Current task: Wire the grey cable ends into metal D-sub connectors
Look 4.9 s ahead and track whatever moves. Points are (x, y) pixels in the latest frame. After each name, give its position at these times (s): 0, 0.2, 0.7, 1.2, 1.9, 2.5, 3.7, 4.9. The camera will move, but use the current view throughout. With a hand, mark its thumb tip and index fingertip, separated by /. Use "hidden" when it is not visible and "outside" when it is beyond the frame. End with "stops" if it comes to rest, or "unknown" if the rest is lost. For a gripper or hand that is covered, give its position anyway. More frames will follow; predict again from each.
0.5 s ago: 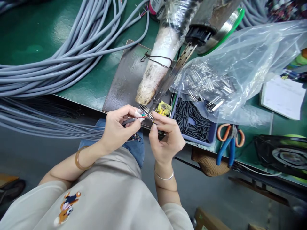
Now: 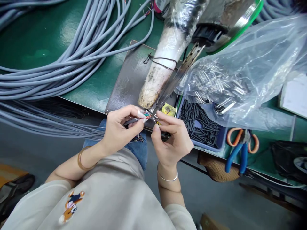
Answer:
metal D-sub connector: (152, 116) (149, 116) (149, 115) (149, 115) (148, 117) (154, 135) (155, 144) (153, 135)
grey cable with coloured wire ends: (133, 121) (132, 122) (132, 123) (132, 121) (132, 123) (131, 133) (135, 142) (131, 139)
left hand: (145, 119)/(144, 121) (143, 121)/(141, 123) (142, 119)/(145, 123) (144, 120)/(143, 122) (142, 123)/(142, 125) (145, 134)/(139, 133) (135, 144)/(142, 149) (146, 142)/(143, 141)
right hand: (153, 126)/(155, 130) (151, 127)/(153, 132) (152, 125)/(154, 129) (152, 125)/(154, 128) (150, 128)/(150, 132) (157, 131)/(159, 136) (172, 147)/(176, 152) (168, 140)/(168, 139)

